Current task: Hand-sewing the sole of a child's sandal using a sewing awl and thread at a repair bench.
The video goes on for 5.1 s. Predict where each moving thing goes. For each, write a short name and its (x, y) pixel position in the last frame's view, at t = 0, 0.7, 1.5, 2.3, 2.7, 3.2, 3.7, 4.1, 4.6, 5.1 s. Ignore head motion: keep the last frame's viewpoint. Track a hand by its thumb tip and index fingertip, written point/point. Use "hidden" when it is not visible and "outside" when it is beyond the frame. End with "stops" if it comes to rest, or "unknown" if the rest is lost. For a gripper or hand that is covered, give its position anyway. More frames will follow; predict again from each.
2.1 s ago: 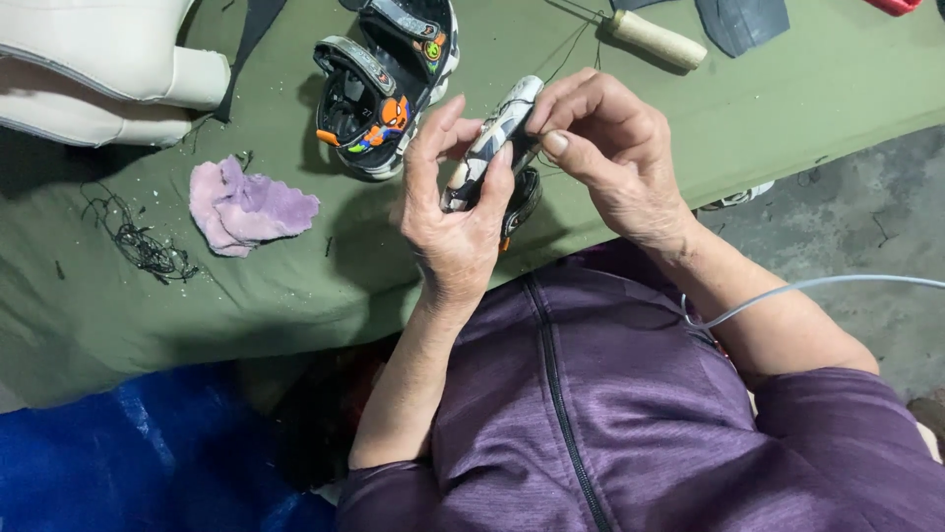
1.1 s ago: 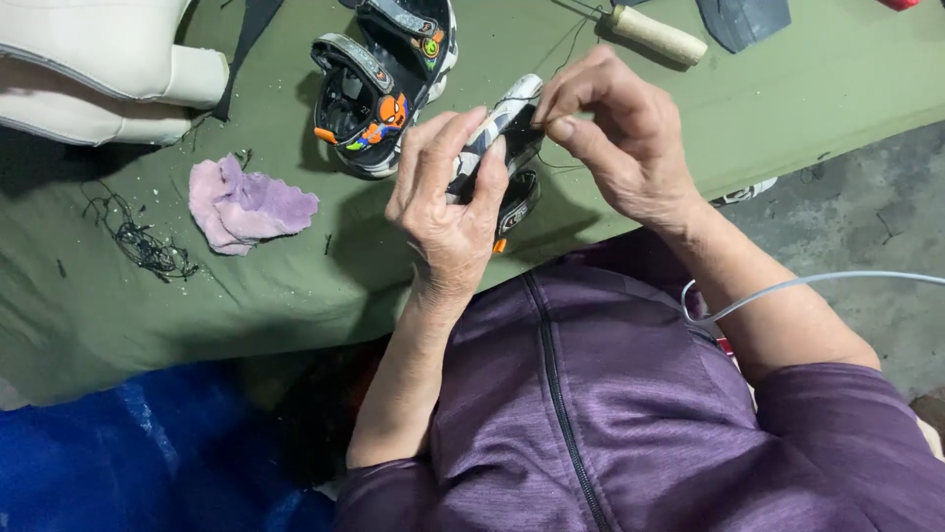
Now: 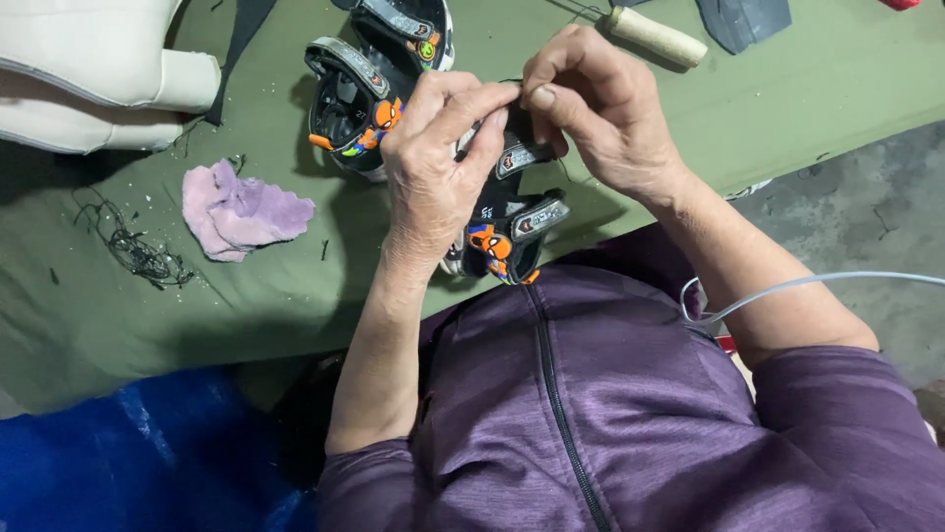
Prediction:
child's black Spider-Man sandal: (499, 189) (500, 173) (509, 191) (521, 212) (521, 236) (514, 236) (523, 227) (528, 233) (531, 237) (535, 238)
black sewing thread: (517, 83) (516, 84) (524, 101) (633, 150) (615, 168) (577, 95) (566, 126) (555, 136) (545, 121) (547, 99)
left hand: (501, 100)/(513, 85) (498, 78)/(501, 78) (509, 101)/(516, 95) (528, 161)/(505, 108) (504, 168)/(483, 139) (507, 170)/(481, 133) (525, 172)/(506, 149) (535, 181)/(523, 154) (536, 181)/(530, 153) (539, 183)/(534, 154)
right hand: (535, 86)/(539, 91) (523, 99)/(526, 95) (520, 113)/(540, 111) (719, 160)/(719, 154) (668, 179)/(674, 169) (535, 165)/(533, 163) (545, 144)/(544, 140) (551, 131)/(561, 141) (544, 80)/(555, 96) (557, 29)/(567, 58)

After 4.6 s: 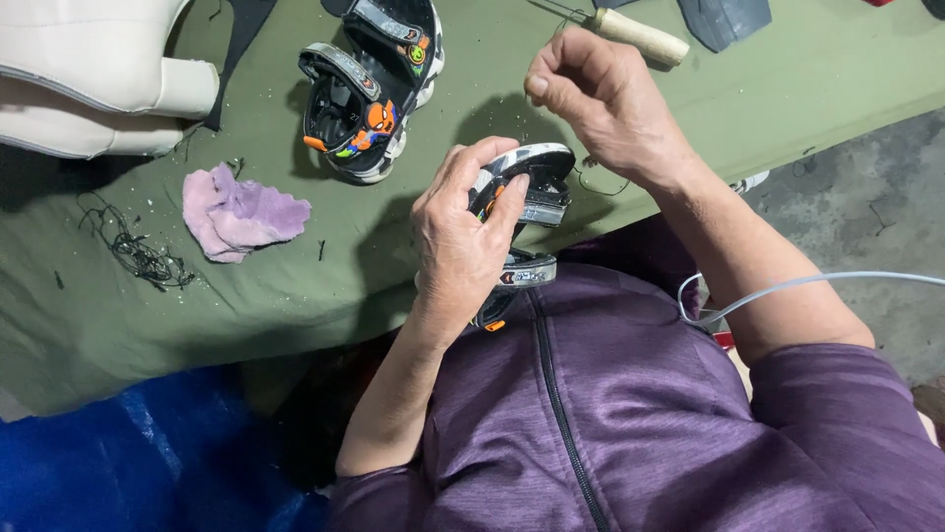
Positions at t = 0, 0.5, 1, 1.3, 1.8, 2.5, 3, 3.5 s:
child's black Spider-Man sandal: (517, 231) (521, 231) (517, 228) (505, 214) (518, 232) (519, 227) (516, 228) (507, 224)
black sewing thread: (529, 118) (531, 96) (534, 93) (527, 94) (534, 103) (525, 72) (501, 100) (505, 115)
left hand: (520, 176)/(513, 148) (523, 177)/(517, 149) (512, 172)/(507, 146) (494, 159)/(484, 129) (521, 177)/(486, 133) (522, 169)/(515, 143) (500, 135)/(510, 147) (467, 119)/(476, 127)
right hand: (526, 77)/(538, 93) (538, 28)/(549, 56) (530, 36)/(534, 42) (528, 155)/(531, 105) (535, 107)/(552, 156) (519, 70)/(543, 96) (485, 82)/(513, 108) (518, 150)/(524, 130)

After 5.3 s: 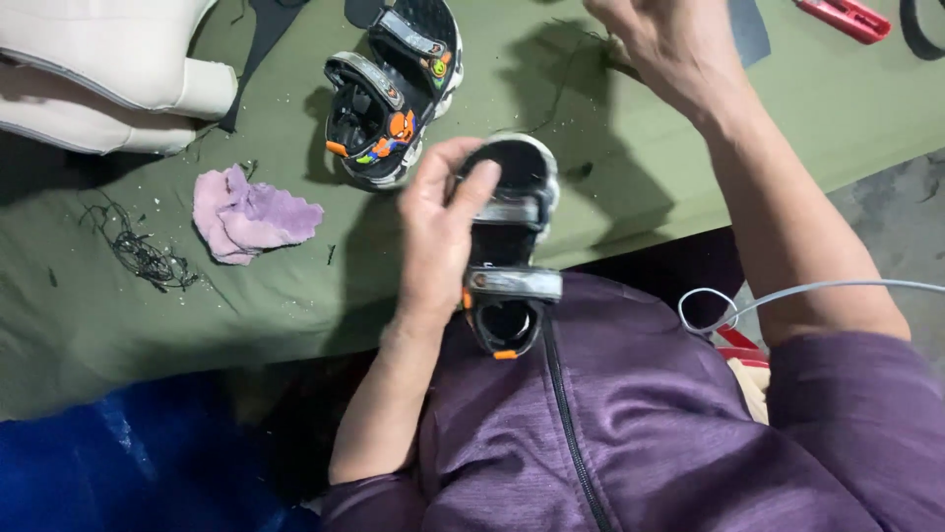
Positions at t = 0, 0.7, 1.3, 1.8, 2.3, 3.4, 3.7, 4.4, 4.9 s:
child's black Spider-Man sandal: (508, 242) (515, 198) (520, 209) (522, 211) (528, 214) (528, 214) (529, 213) (531, 209) (526, 200)
wooden-handled sewing awl: (623, 53) (770, 92) (611, 185) (610, 187) (613, 184) (610, 191) (610, 190) (613, 192) (615, 197)
black sewing thread: (552, 106) (524, 40) (512, 46) (513, 46) (515, 44) (518, 43) (520, 42) (519, 43) (512, 48)
left hand: (492, 168)/(484, 148) (490, 128)/(465, 107) (509, 136)/(483, 127) (507, 137)/(482, 129) (490, 133)/(487, 129) (489, 136)/(489, 132) (489, 135)/(489, 130) (496, 137)/(496, 131) (509, 144)/(491, 132)
right hand: outside/(647, 19) (775, 112)/(773, 89) (609, 199)/(599, 154) (607, 201)/(596, 153) (608, 199)/(597, 151) (605, 203)/(593, 159) stops

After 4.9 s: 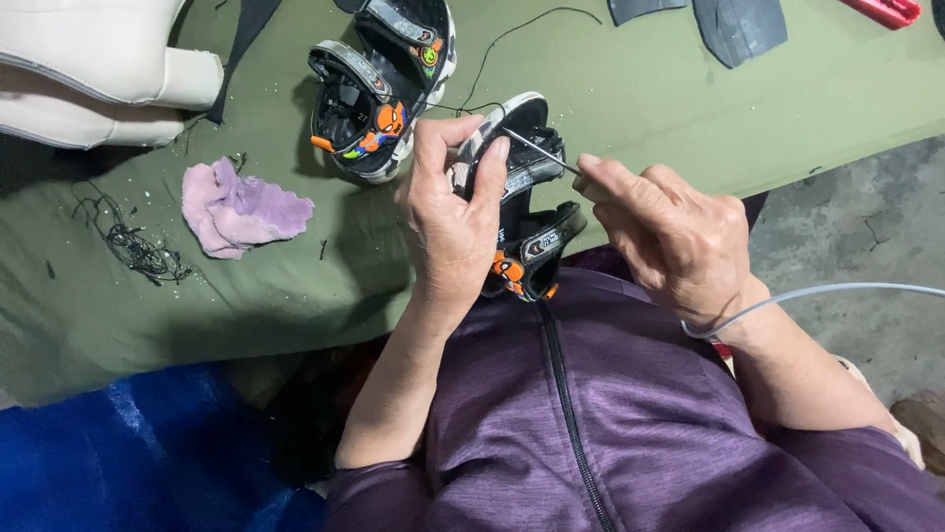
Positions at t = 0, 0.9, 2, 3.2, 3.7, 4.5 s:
child's black Spider-Man sandal: (514, 201) (516, 203) (519, 195) (515, 201) (504, 216) (492, 208)
wooden-handled sewing awl: (608, 198) (609, 200) (598, 199) (591, 203) (571, 250) (564, 237)
black sewing thread: (499, 38) (501, 41) (487, 53) (483, 65) (490, 70) (482, 91)
left hand: (497, 142)/(477, 129) (502, 143)/(477, 142) (516, 157)/(504, 151) (511, 175)/(484, 170) (499, 192)/(475, 182) (490, 181)/(465, 175)
right hand: (597, 202)/(591, 160) (601, 199)/(588, 166) (597, 204)/(580, 169) (585, 197)/(562, 168) (529, 127)/(493, 136) (521, 149)/(524, 132)

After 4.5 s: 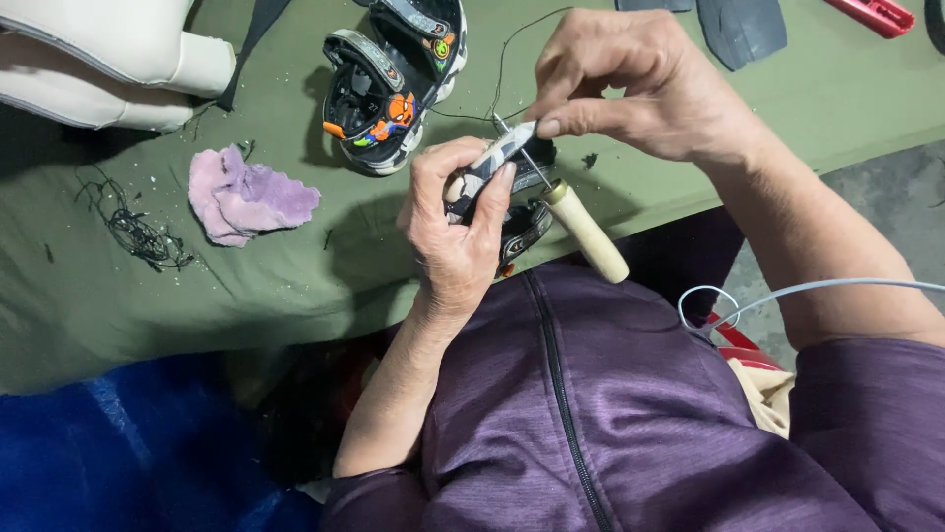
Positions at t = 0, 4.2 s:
child's black Spider-Man sandal: (505, 192) (552, 145)
wooden-handled sewing awl: (576, 222) (628, 224)
black sewing thread: (499, 77) (602, 20)
left hand: (504, 165)/(480, 158) (544, 148)/(518, 136)
right hand: (535, 136)/(538, 119) outside

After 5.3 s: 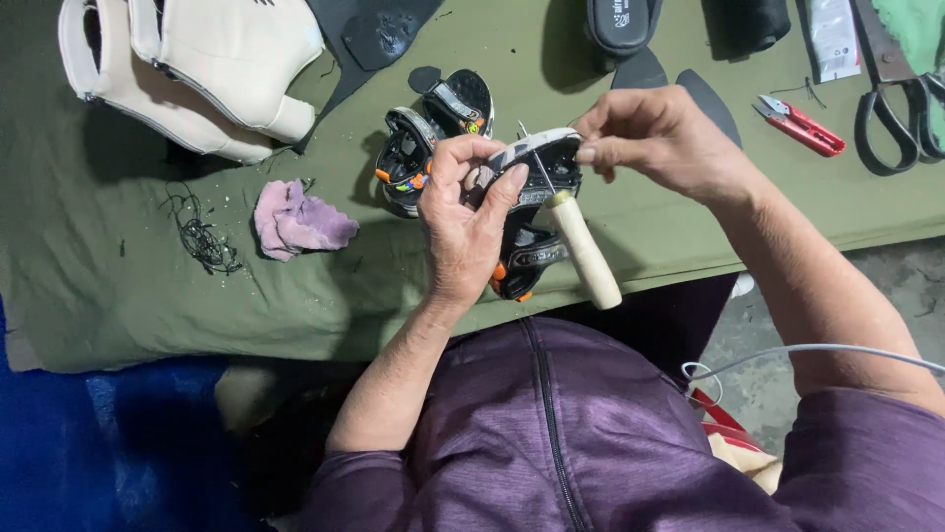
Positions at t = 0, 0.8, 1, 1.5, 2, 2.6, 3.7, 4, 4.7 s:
child's black Spider-Man sandal: (524, 207) (566, 224) (555, 234) (546, 246) (566, 256) (546, 233) (515, 207) stops
wooden-handled sewing awl: (579, 239) (599, 291) (586, 309) (577, 315) (588, 331) (595, 293) (568, 254) (563, 253) (561, 243)
black sewing thread: (558, 133) (578, 175) (572, 186) (567, 203) (573, 198) (555, 180) (527, 168) (531, 173) (533, 181)
left hand: (519, 169)/(497, 157) (569, 215)/(559, 194) (557, 226)/(547, 205) (555, 237)/(545, 217) (572, 253)/(565, 237) (554, 222)/(545, 203) (504, 191)/(493, 165) (506, 190)/(493, 166) (509, 191)/(502, 166)
right hand: (577, 158)/(583, 153) (581, 159)/(529, 145) (585, 184)/(560, 189) (576, 202)/(564, 201) (555, 154)/(560, 163) (572, 172)/(597, 169) (573, 179)/(577, 193) (575, 180)/(579, 195) (572, 200)/(566, 207)

